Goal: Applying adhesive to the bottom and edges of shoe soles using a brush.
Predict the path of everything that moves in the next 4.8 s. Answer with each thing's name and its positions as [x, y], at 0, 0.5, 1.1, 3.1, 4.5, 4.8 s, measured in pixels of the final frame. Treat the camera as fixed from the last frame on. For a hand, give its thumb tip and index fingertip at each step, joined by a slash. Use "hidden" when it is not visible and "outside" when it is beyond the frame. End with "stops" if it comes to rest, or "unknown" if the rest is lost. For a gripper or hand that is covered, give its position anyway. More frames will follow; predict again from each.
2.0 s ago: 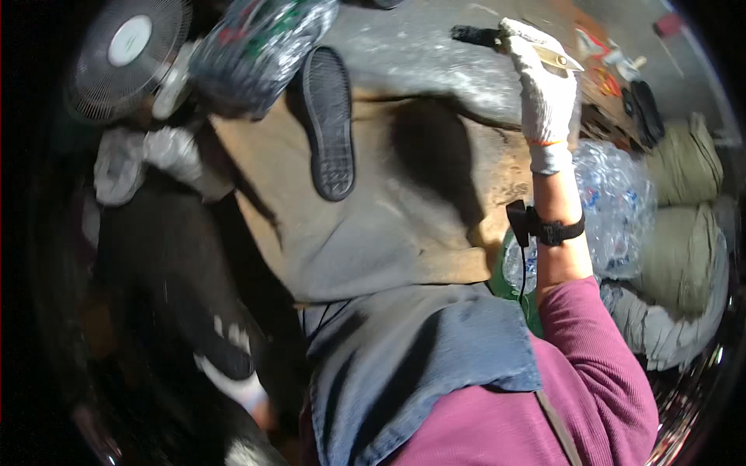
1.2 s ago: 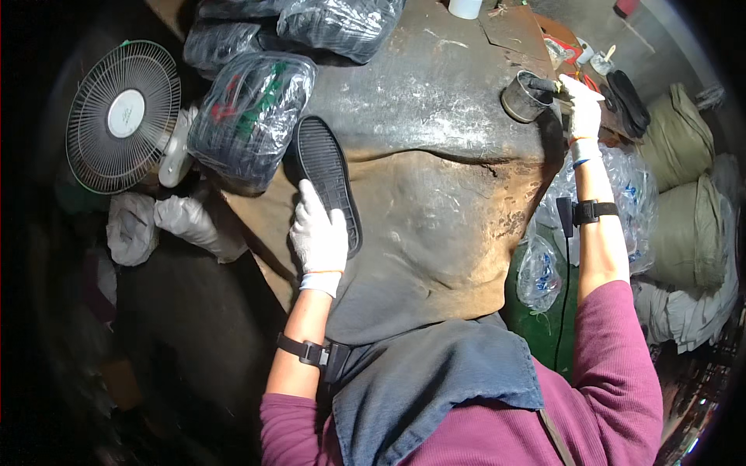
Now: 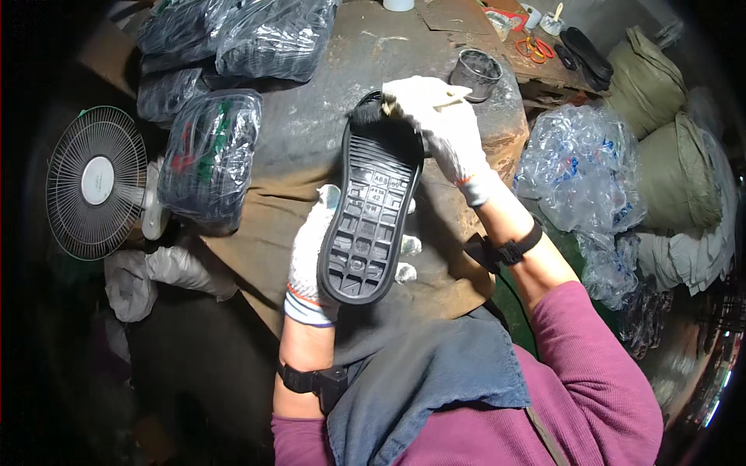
wooden-handled glue brush: [402, 108] [408, 250] [414, 128] [352, 247] [506, 67] [489, 70]
black rubber shoe sole: [371, 200] [346, 161] [361, 195] [306, 180] hidden hidden
left hand: [322, 189]/[390, 186] [316, 167]/[360, 164] [320, 193]/[361, 193] [299, 203]/[295, 181] [216, 321]/[216, 307] [256, 74]/[259, 62]
right hand: [405, 103]/[390, 95] [405, 259]/[394, 242] [405, 125]/[399, 112] [345, 256]/[334, 244] [518, 65]/[507, 56] [414, 125]/[399, 100]

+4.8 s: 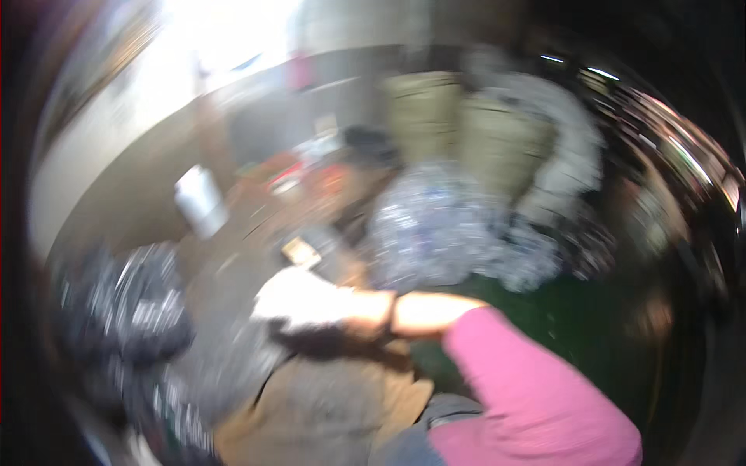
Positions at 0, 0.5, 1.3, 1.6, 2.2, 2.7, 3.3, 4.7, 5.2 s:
clear plastic bag with red and green print: [173, 414] [220, 397] [288, 366] [288, 367] [294, 415] [296, 425] [300, 411] [251, 363] [169, 301]
stack of black shoe soles: hidden hidden hidden hidden [293, 420] [275, 438] [281, 409] [272, 398] [252, 402]
left hand: [157, 339]/[153, 325] [223, 327]/[217, 321] [257, 343]/[240, 340] [267, 343]/[239, 353] [301, 400]/[275, 406] [258, 452]/[230, 445] [221, 382]/[221, 382] [202, 418]/[212, 409] [77, 281]/[71, 254]
right hand: [282, 327]/[260, 317] [277, 321]/[272, 308] [249, 333]/[245, 306] [271, 331]/[268, 312] [273, 336]/[267, 327] [248, 404]/[216, 375] [258, 339]/[257, 334] [253, 316]/[246, 310] [159, 183]/[153, 170]

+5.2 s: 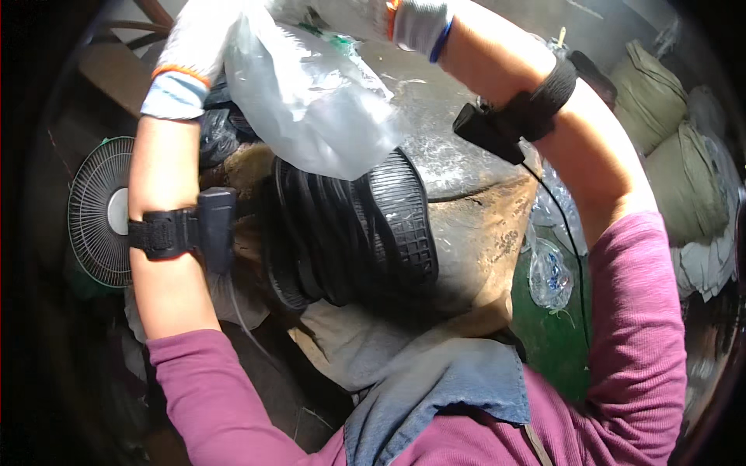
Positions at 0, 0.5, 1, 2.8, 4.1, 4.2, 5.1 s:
wooden-handled glue brush: [492, 112] [492, 112] [492, 112] [523, 99] [434, 266] [433, 250] [414, 145]
clear plastic bag with red and green print: [312, 99] [610, 96] hidden hidden hidden hidden hidden
stack of black shoe soles: [344, 233] [324, 224] [313, 232] stops
black rubber shoe sole: [402, 216] [398, 211] [386, 220] [363, 197] [376, 187] [381, 190] [394, 237]
left hand: [203, 49]/[206, 24] [413, 263]/[392, 255] [386, 255]/[371, 248] [318, 218]/[366, 198] [339, 201]/[369, 188] [353, 208]/[365, 183] [353, 229]/[408, 230]
right hand: outside [660, 106]/[657, 87] [529, 120]/[509, 100] [523, 106]/[520, 103] [429, 277]/[422, 262] [431, 255]/[423, 240] [403, 151]/[395, 140]

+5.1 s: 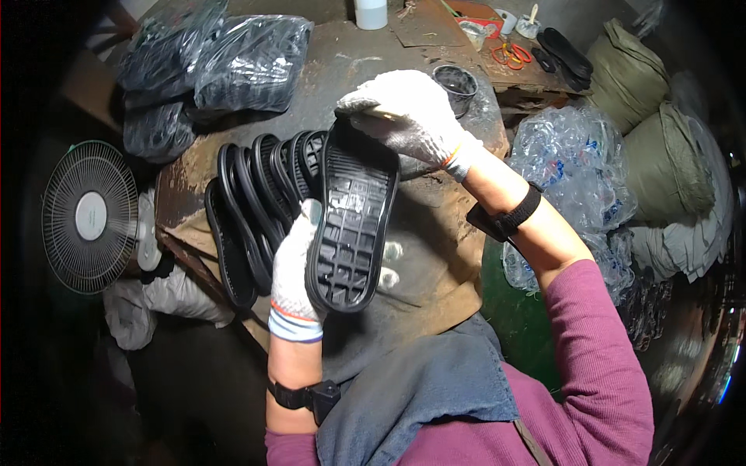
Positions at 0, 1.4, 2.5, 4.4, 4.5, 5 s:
wooden-handled glue brush: [371, 113] [346, 267] [281, 162] [466, 65] [426, 61] [367, 122]
black rubber shoe sole: [353, 216] [277, 168] [257, 393] hidden hidden hidden
black rubber shoe sole: [360, 240] [360, 240] [360, 240] [308, 139] [327, 142] [348, 186]
left hand: [304, 206]/[365, 207] [231, 194]/[276, 167] [252, 419]/[275, 394] [255, 162]/[331, 121] [278, 160]/[345, 128] [304, 185]/[360, 171]
right hand: [359, 121]/[351, 109] [351, 279]/[330, 270] [282, 168]/[274, 148] [466, 79]/[464, 68] [429, 75]/[428, 63] [370, 118]/[358, 105]

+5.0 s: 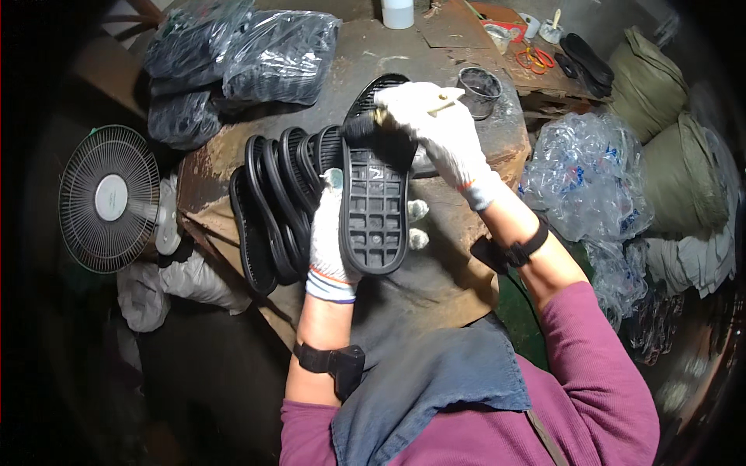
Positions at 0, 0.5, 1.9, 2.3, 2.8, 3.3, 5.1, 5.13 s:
wooden-handled glue brush: [396, 116] [413, 217] [387, 144] [377, 254] [386, 220] [418, 119] [495, 82] [494, 82]
black rubber shoe sole: [377, 177] [359, 160] [376, 198] [337, 172] [341, 161] [352, 194] hidden hidden
black rubber shoe sole: hidden hidden [328, 161] [328, 161] [328, 161] [328, 161] [364, 193] [362, 192]
left hand: [332, 174]/[388, 163] [311, 153]/[354, 146] [339, 187]/[389, 174] [298, 178]/[352, 157] [304, 172]/[326, 159] [326, 205]/[343, 184] [356, 236]/[353, 232] [356, 233]/[353, 229]
right hand: [400, 113]/[388, 99] [411, 221]/[404, 200] [387, 157]/[377, 143] [374, 264]/[358, 253] [373, 238]/[365, 219] [408, 126]/[407, 111] [487, 85]/[488, 83] [486, 88]/[487, 86]

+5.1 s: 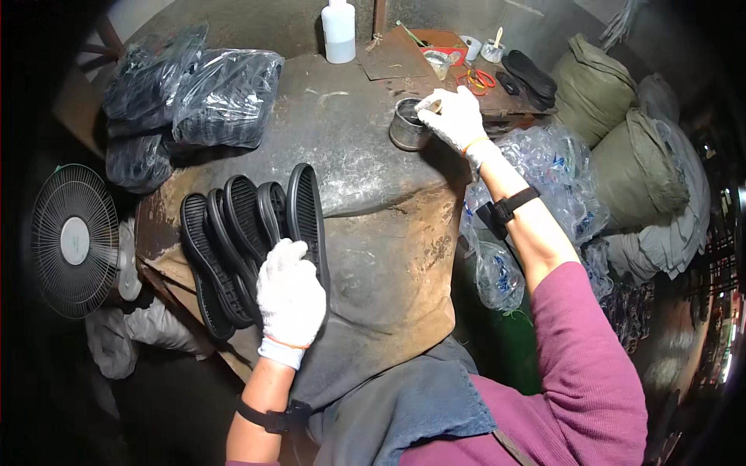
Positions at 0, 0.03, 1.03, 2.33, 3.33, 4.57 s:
wooden-handled glue brush: [431, 110] [430, 110] [458, 104] [393, 103] [350, 288] [356, 150]
black rubber shoe sole: [308, 233] [306, 233] [263, 229] [297, 196] [294, 210] [327, 244]
left hand: [304, 277]/[299, 273] [303, 274]/[299, 270] [242, 271]/[235, 259] [251, 210]/[311, 177] [254, 220]/[296, 210] [281, 245]/[336, 236]
right hand: [424, 114]/[424, 111] [423, 116]/[423, 114] [468, 97]/[459, 96] [391, 117]/[390, 102] [342, 295]/[330, 277] [343, 155]/[340, 140]

